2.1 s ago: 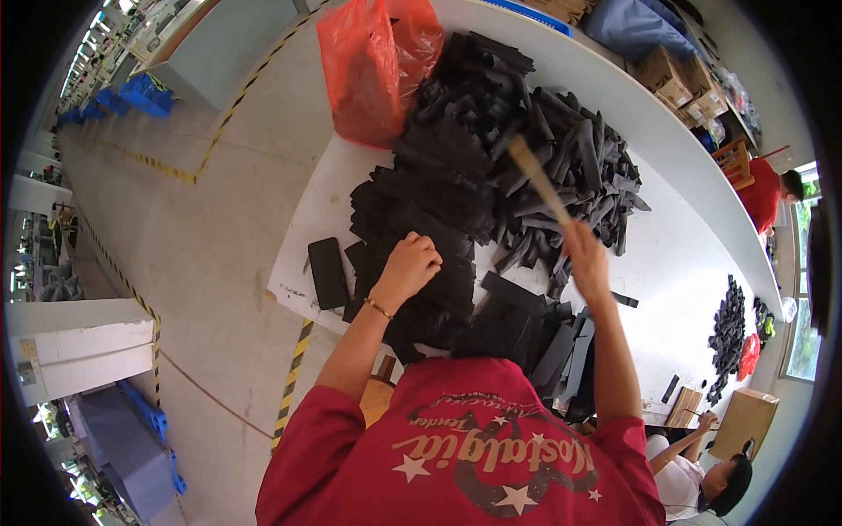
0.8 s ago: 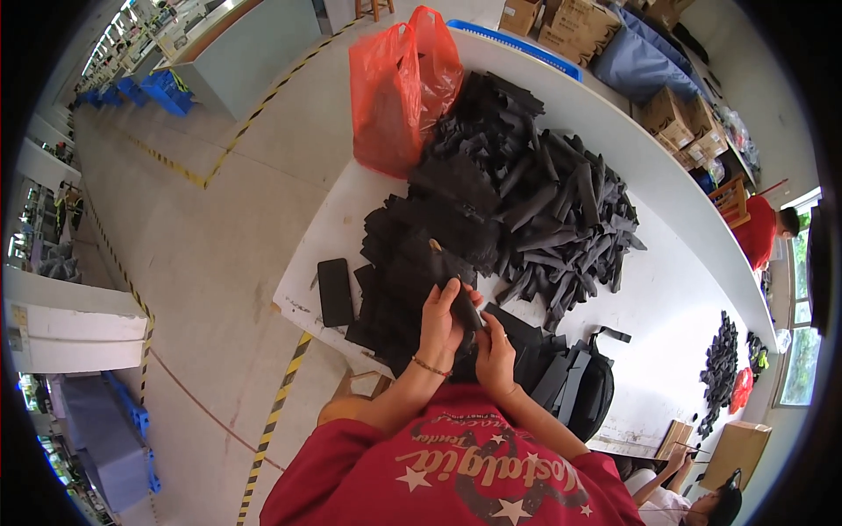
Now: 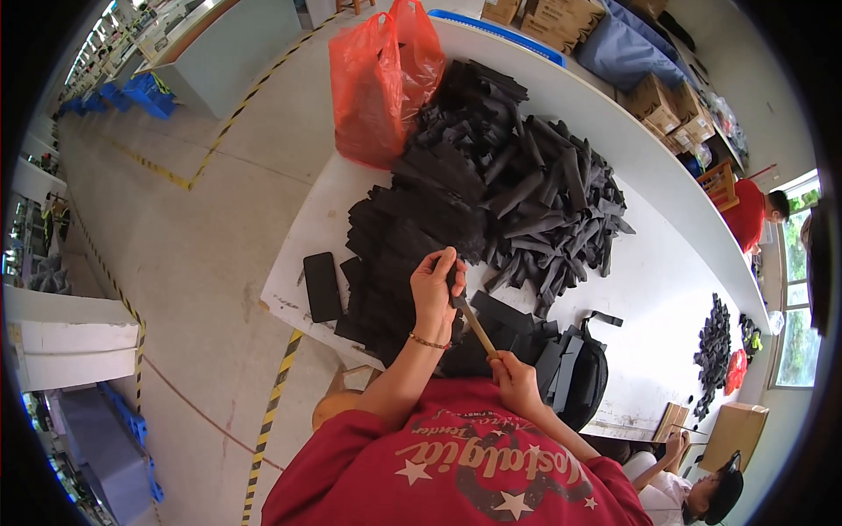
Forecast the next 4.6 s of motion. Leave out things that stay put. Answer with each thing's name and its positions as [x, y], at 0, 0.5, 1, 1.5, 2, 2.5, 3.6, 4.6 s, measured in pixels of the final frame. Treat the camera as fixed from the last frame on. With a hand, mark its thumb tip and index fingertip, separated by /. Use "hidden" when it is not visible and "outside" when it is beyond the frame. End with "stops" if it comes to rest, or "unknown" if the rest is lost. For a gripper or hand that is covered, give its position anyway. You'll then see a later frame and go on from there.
flat wooden stick: [476, 327] [463, 349] [516, 234] [603, 199] [516, 218] [625, 156] [493, 296] [462, 297]
black fabric sleeve: [454, 284] [422, 291] [484, 286] [529, 265] [499, 281] [565, 210] [534, 227] [534, 227]
black fabric sleeve: hidden hidden hidden hidden hidden hidden [424, 274] [458, 292]
left hand: [446, 246]/[452, 251] [389, 230]/[403, 247] [459, 249]/[467, 250] [501, 329]/[497, 348] [483, 249]/[494, 259] [437, 261]/[431, 253] [434, 279]/[434, 275] [455, 265]/[459, 264]
right hand: [494, 362]/[492, 358] [497, 384]/[496, 381] [499, 293]/[500, 289] [551, 239]/[553, 254] [504, 276]/[510, 277] [604, 203]/[604, 199] [526, 310]/[523, 301] [477, 332]/[478, 322]

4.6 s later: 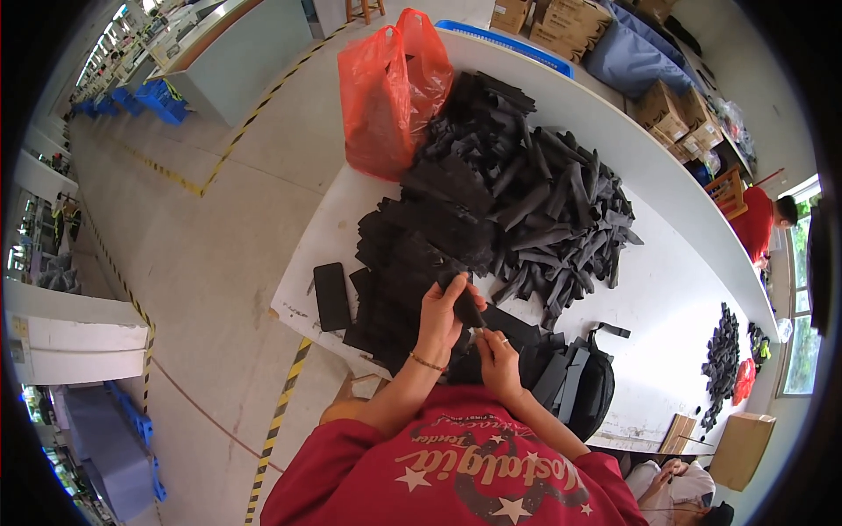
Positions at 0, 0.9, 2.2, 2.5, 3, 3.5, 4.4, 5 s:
flat wooden stick: [468, 308] [464, 349] [565, 213] [544, 222] [586, 193] [492, 311] [451, 293] [470, 337]
black fabric sleeve: [464, 302] [426, 300] [526, 284] [512, 285] [590, 208] [589, 225] stops
black fabric sleeve: hidden hidden hidden hidden hidden [431, 288] [451, 297] [435, 289]
left hand: [461, 276]/[465, 275] [402, 252]/[418, 266] [498, 261]/[506, 261] [501, 259]/[507, 262] [444, 296]/[444, 284] [437, 293]/[438, 286] [426, 269]/[447, 271] [419, 240]/[431, 260]
right hand: [482, 342]/[484, 333] [496, 389]/[494, 386] [534, 265]/[540, 270] [521, 275]/[521, 281] [590, 242]/[588, 237] [530, 332]/[527, 323] [472, 333]/[472, 318] [487, 366]/[485, 355]

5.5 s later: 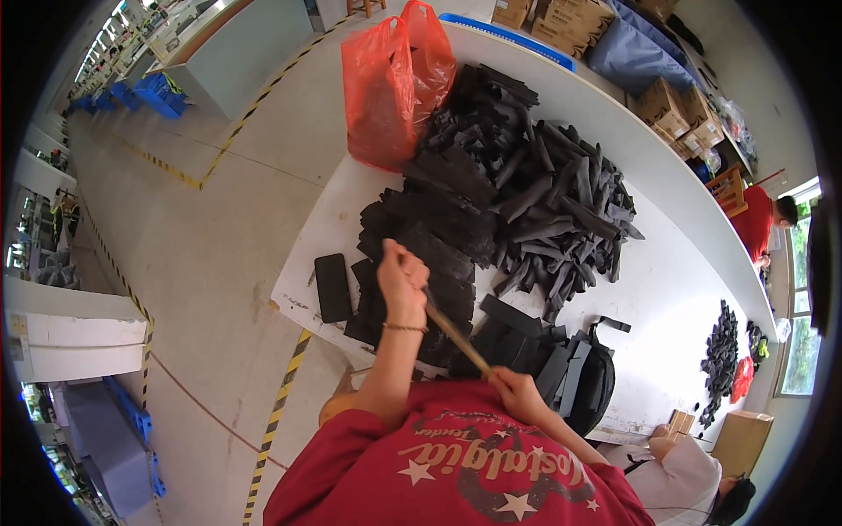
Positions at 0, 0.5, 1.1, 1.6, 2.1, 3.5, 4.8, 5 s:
flat wooden stick: [457, 338] [539, 240] [576, 199] [553, 216] [548, 222] [497, 309] [493, 348] [526, 304]
black fabric sleeve: [421, 288] [499, 289] [531, 278] [510, 281] [503, 285] [526, 197] stops
black fabric sleeve: hidden hidden hidden hidden hidden [432, 282] [445, 296] [473, 295]
left hand: [394, 239]/[407, 253] [471, 247]/[481, 254] [493, 277]/[499, 284] [507, 254]/[509, 271] [512, 292]/[509, 288] [440, 288]/[437, 285] [429, 243]/[444, 246] [443, 247]/[456, 250]
right hand: [493, 380]/[490, 374] [509, 294]/[515, 297] [548, 259]/[551, 255] [529, 274]/[528, 270] [528, 272]/[529, 268] [532, 328]/[531, 318] [514, 381]/[519, 381] [502, 338]/[511, 336]

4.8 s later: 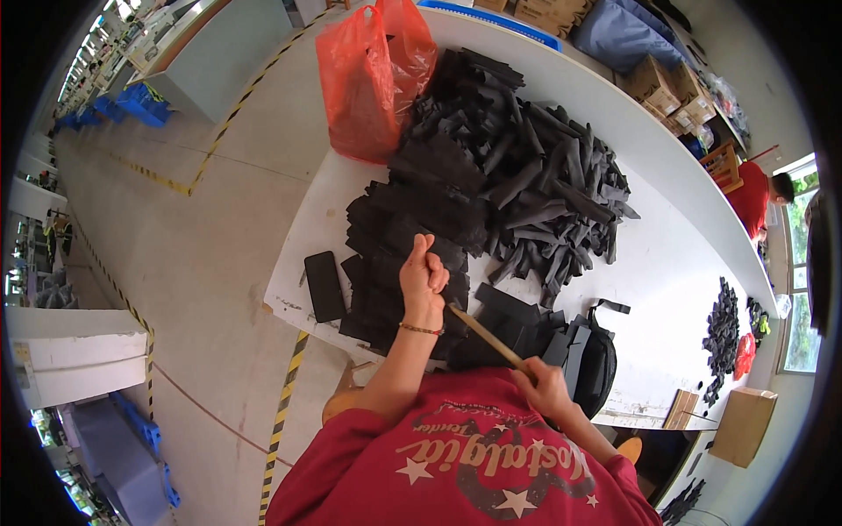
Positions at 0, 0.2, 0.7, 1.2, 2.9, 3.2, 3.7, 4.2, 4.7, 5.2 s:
flat wooden stick: [489, 339] [521, 293] [527, 225] [581, 175] [512, 254] [494, 297] [491, 297] [477, 296] [438, 279] [474, 324]
black fabric sleeve: [438, 288] [467, 285] [511, 286] [553, 270] [535, 173] stops
black fabric sleeve: hidden hidden hidden hidden [428, 284] [427, 275] [423, 272] [448, 284] stops
left hand: [418, 236]/[433, 238] [432, 238]/[446, 241] [514, 294]/[515, 297] [526, 275]/[518, 250] [433, 293]/[432, 287] [435, 285]/[435, 277] [432, 280]/[431, 272] [453, 295]/[455, 287] [439, 273]/[445, 267] [443, 250]/[449, 256]
right hand: [513, 372]/[518, 371] [498, 329]/[507, 327] [522, 271]/[524, 273] [565, 232]/[555, 246] [546, 288]/[543, 279] [536, 316]/[532, 306] [533, 316]/[530, 306] [509, 312]/[505, 301] [464, 317]/[461, 308] [494, 360]/[491, 350]

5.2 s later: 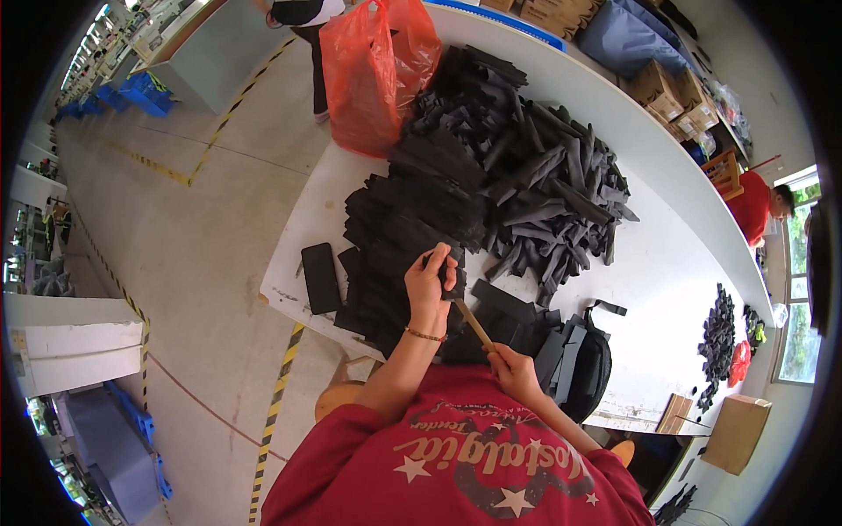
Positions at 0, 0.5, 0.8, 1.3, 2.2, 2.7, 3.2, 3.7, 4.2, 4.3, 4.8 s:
flat wooden stick: [471, 320] [485, 325] [483, 360] [522, 218] [636, 139] [501, 291] [465, 281] [448, 287] [458, 275] [462, 286] [466, 327]
black fabric sleeve: [446, 279] [473, 289] [427, 291] [493, 267] [572, 186] [526, 175] stops
black fabric sleeve: hidden hidden hidden hidden hidden [424, 267] [467, 284] [447, 286] [458, 284] [457, 281] [421, 267]
left hand: [442, 244]/[449, 250] [453, 252]/[472, 264] [380, 223]/[394, 234] [472, 258]/[476, 264] [438, 203]/[443, 204] [429, 274]/[429, 269] [460, 270]/[453, 249] [428, 249]/[439, 255] [441, 250]/[448, 259] [441, 248]/[447, 258] [373, 208]/[391, 221]
right hand: [490, 356]/[487, 347] [499, 355]/[493, 349] [513, 392]/[516, 392] [501, 272]/[505, 274] [592, 195]/[595, 191] [543, 312]/[540, 303] [489, 309]/[480, 290] [471, 322]/[471, 303] [473, 318]/[474, 309] [472, 323]/[471, 317] [498, 371]/[495, 369]

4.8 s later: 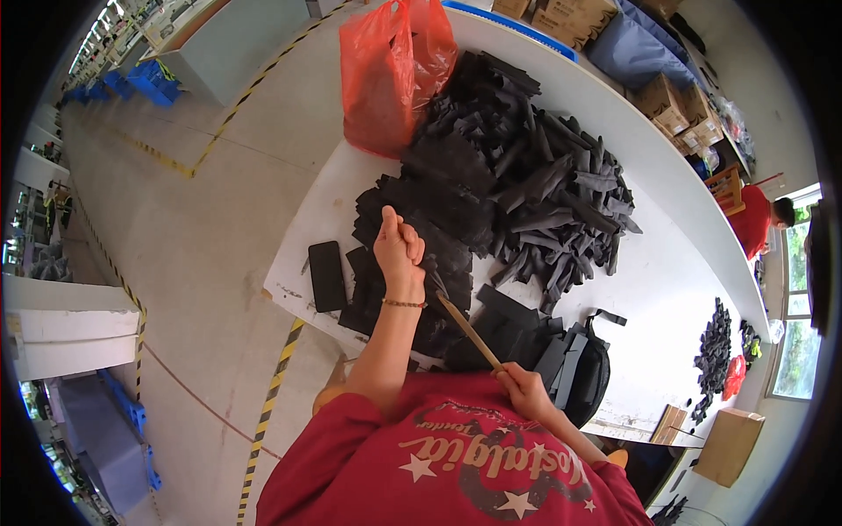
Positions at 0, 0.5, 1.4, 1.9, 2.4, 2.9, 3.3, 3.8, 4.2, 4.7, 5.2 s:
flat wooden stick: [470, 333] [519, 241] [605, 166] [563, 210] [486, 293] [510, 283] [488, 294] [442, 280] [460, 327] [487, 323] [515, 291]
black fabric sleeve: [429, 272] [483, 284] [529, 258] hidden hidden hidden hidden hidden hidden hidden hidden
black fabric sleeve: hidden hidden hidden [430, 277] [430, 270] [430, 264] [488, 294] [449, 293] [426, 277] [440, 272] [498, 302]
left hand: [384, 211]/[401, 225] [435, 236]/[450, 246] [513, 292]/[521, 307] [431, 288]/[433, 281] [441, 275]/[439, 272] [443, 272]/[442, 268] [466, 288]/[466, 284] [442, 274]/[451, 270] [423, 236]/[431, 239] [414, 221]/[430, 227] [459, 238]/[470, 247]
right hand: [500, 377]/[497, 375] [501, 292]/[505, 290] [567, 210]/[563, 214] [581, 257]/[575, 251] [524, 311]/[521, 301] [550, 312]/[547, 302] [523, 314]/[518, 297] [465, 322]/[462, 306] [491, 369]/[487, 360] [509, 359]/[520, 363] [508, 324]/[515, 308]

